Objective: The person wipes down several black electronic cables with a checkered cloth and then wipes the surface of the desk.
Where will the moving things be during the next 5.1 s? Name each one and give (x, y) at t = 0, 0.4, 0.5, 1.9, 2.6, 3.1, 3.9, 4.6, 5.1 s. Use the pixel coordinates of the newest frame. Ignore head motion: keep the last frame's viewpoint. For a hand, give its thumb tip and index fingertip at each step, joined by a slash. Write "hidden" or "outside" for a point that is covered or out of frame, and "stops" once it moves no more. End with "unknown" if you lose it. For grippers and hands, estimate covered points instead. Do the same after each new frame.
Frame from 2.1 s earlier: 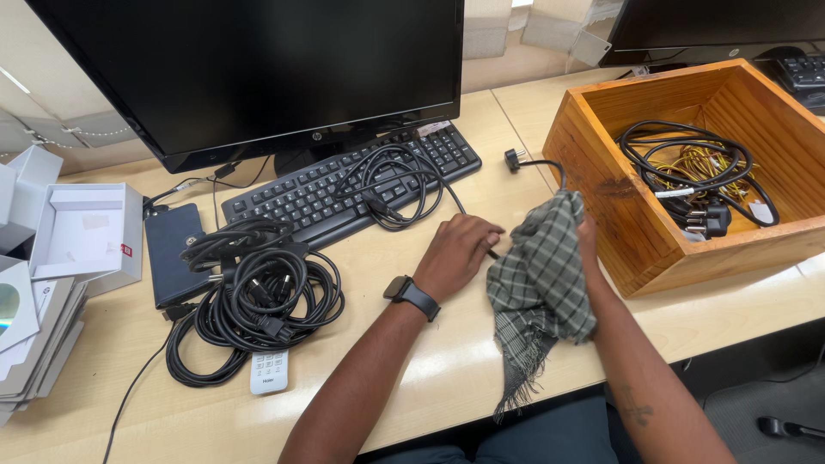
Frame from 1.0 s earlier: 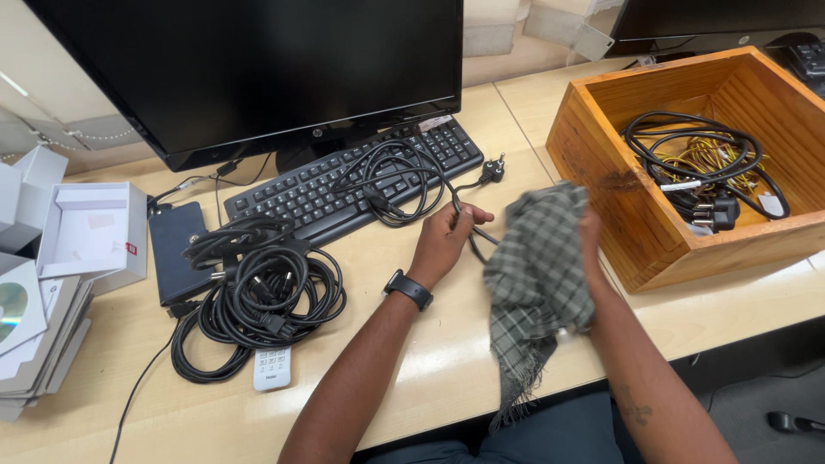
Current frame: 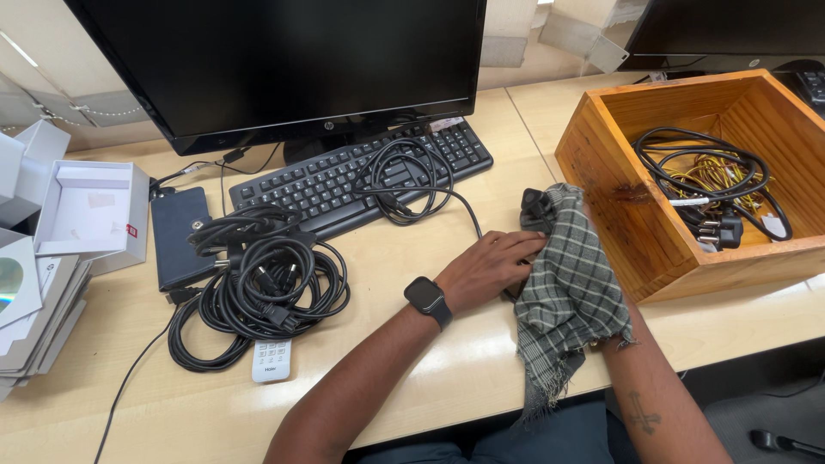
green checkered cloth: (567, 284) (570, 289) (572, 290) (578, 288) (581, 275) (571, 270) (592, 215) (621, 134) (582, 244)
left hand: (517, 272)/(523, 273) (525, 292)/(531, 280) (534, 298)/(535, 279) (535, 288)/(531, 279) (492, 211)/(489, 183) (477, 200)/(442, 165) (483, 209)/(461, 169) (495, 219)/(491, 189) (494, 216)/(488, 190)
right hand: (544, 236)/(561, 207) (548, 221)/(555, 193) (546, 218)/(551, 192) (553, 208)/(548, 199) (559, 225)/(563, 208) (575, 217)/(576, 198) (730, 82)/(705, 20) (722, 67)/(786, 1) (628, 153)/(638, 112)

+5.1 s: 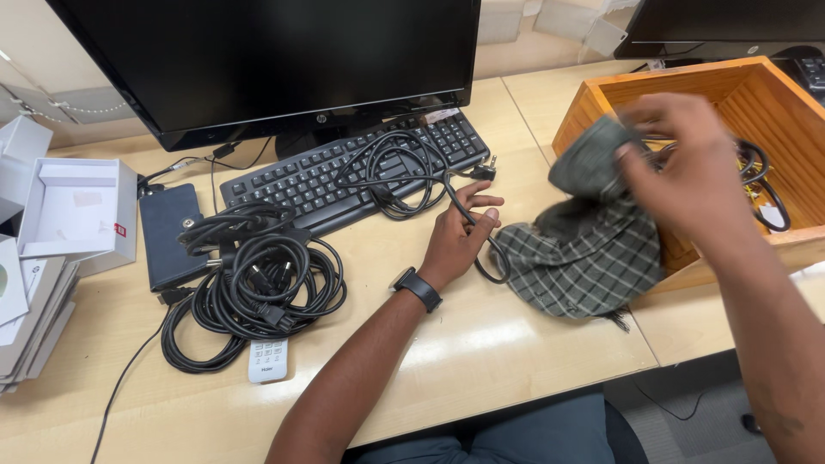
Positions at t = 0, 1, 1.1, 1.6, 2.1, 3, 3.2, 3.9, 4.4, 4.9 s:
green checkered cloth: (586, 238) (597, 134) (616, 118) (546, 261) (553, 198) (510, 292) (507, 312) (546, 227) (537, 210) (540, 201)
black power cable with plug: (443, 188) (441, 187) (442, 187) (440, 186) (442, 188) (442, 196) (438, 217) (442, 220) (438, 212) (438, 212)
left hand: (495, 211)/(488, 184) (485, 203)/(476, 178) (486, 203)/(477, 178) (484, 201)/(474, 177) (492, 200)/(461, 163) (497, 188)/(511, 192) (489, 178)/(506, 183) (517, 234)/(506, 232) (548, 268)/(523, 277) (542, 259)/(508, 277)
right hand: (633, 145)/(644, 102) (700, 125)/(685, 91) (703, 129)/(692, 94) (540, 247)/(561, 195) (576, 193)/(561, 192) (504, 269)/(508, 263) (505, 291)/(500, 279) (584, 188)/(561, 195) (548, 164)/(548, 180) (545, 155)/(560, 165)

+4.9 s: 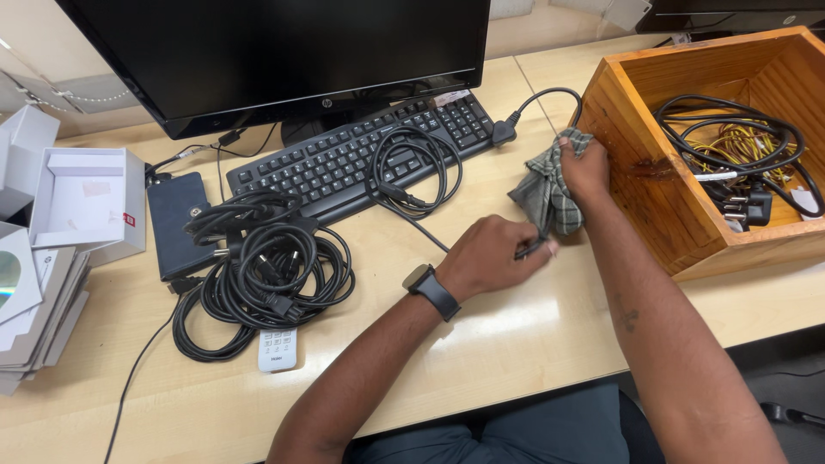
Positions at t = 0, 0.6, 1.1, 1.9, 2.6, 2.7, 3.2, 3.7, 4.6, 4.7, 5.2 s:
green checkered cloth: (552, 187) (550, 201) (541, 214) (544, 211) (511, 234) (543, 205) (572, 224) (629, 168) (536, 195) (532, 193) (541, 197)
black power cable with plug: (445, 200) (445, 202) (448, 193) (447, 189) (443, 157) (439, 157) (476, 219) (481, 205) (459, 196) (458, 193) (452, 193)
left hand: (552, 249)/(517, 267) (541, 230)/(519, 250) (515, 97)/(499, 158) (555, 87)/(518, 92) (537, 72)/(518, 85) (541, 77)/(523, 91) (532, 251)/(528, 228) (498, 225)/(500, 210) (483, 222)/(483, 205) (476, 221)/(479, 205) (486, 220)/(490, 199)
right hand: (557, 138)/(573, 149) (573, 165)/(569, 168) (571, 180)/(568, 180) (576, 175)/(573, 175) (539, 193)/(534, 211) (584, 178)/(572, 185) (594, 209)/(598, 199) (580, 208)/(586, 186) (532, 210)/(526, 194) (512, 221)/(517, 201) (521, 218)/(534, 205)

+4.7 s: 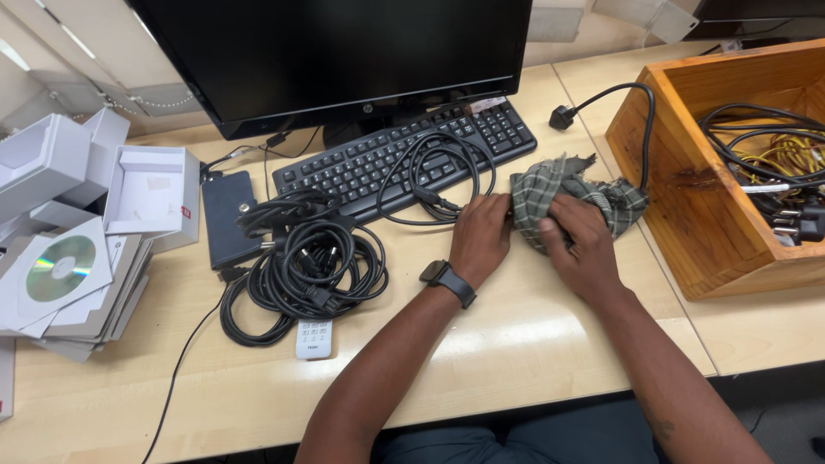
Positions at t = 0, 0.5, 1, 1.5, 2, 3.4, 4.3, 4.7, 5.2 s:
green checkered cloth: (567, 197) (576, 201) (575, 201) (580, 197) (587, 201) (581, 198) (572, 198) (576, 194) (579, 196)
left hand: (509, 224)/(512, 209) (519, 223)/(524, 202) (527, 240)/(522, 227) (515, 226)/(518, 202) (522, 216)/(513, 197) (517, 229)/(523, 223) (509, 222)/(510, 217) (510, 222)/(513, 214) (515, 216)/(510, 212)
right hand: (545, 224)/(551, 205) (555, 222)/(569, 209) (544, 235)/(559, 219) (570, 206)/(576, 204) (564, 219)/(573, 221) (549, 230)/(551, 208) (538, 230)/(542, 204) (546, 226)/(552, 199) (571, 231)/(577, 200)

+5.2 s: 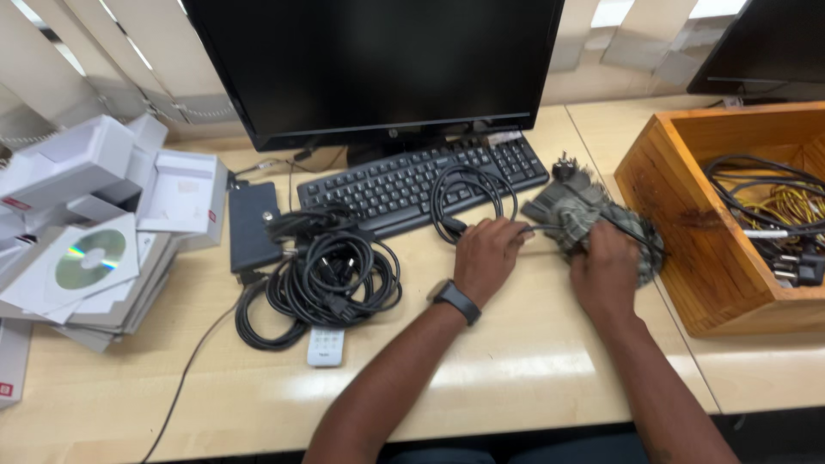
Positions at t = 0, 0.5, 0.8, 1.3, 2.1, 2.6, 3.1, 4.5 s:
green checkered cloth: (590, 222) (594, 211) (581, 223) (594, 221) (590, 220) (602, 225) (615, 232) (611, 233)
black power cable with plug: (516, 213) (524, 216) (519, 214) (540, 216) (541, 216) (540, 215) (548, 201) (542, 184)
left hand: (530, 236)/(525, 231) (527, 230)/(522, 220) (538, 243)/(536, 234) (531, 242)/(534, 235) (542, 242)/(530, 232) (540, 235)/(536, 225) (529, 252)/(525, 238) (416, 186)/(367, 162)
right hand: (581, 255)/(588, 225) (603, 241)/(622, 215) (553, 251)/(558, 224) (578, 251)/(574, 223) (573, 246)/(572, 222) (619, 233)/(627, 216) (654, 222)/(662, 214) (648, 222)/(661, 211)

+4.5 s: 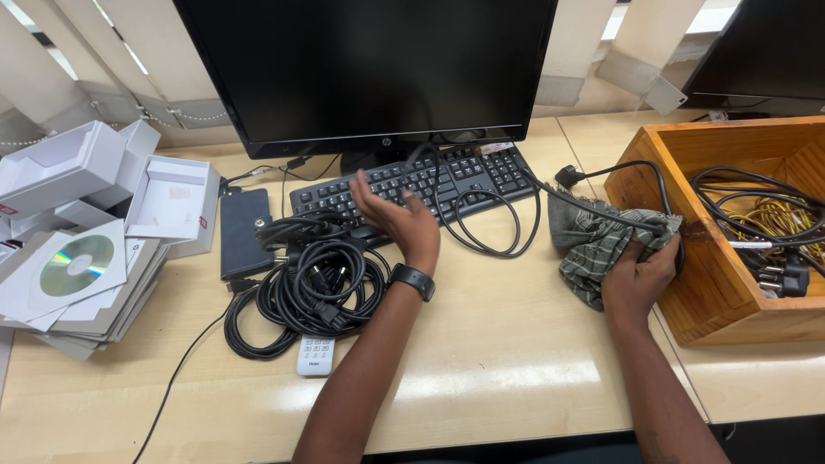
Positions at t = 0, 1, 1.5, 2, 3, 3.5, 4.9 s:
green checkered cloth: (602, 242) (597, 241) (579, 235) (616, 252) (564, 240) (574, 241) (573, 235)
black power cable with plug: (534, 193) (535, 200) (533, 233) (552, 223) (489, 199) (490, 206) (479, 225)
left hand: (408, 194)/(358, 171) (427, 174)/(371, 157) (526, 246)/(511, 216) (539, 269)/(535, 247) (481, 221)/(440, 190) (500, 244)/(526, 237) (524, 253)/(529, 247)
right hand: (639, 231)/(651, 220) (628, 230)/(634, 221) (593, 253)/(590, 232) (665, 225)/(652, 221) (547, 270)/(550, 259) (546, 266)/(551, 248) (591, 257)/(593, 233)

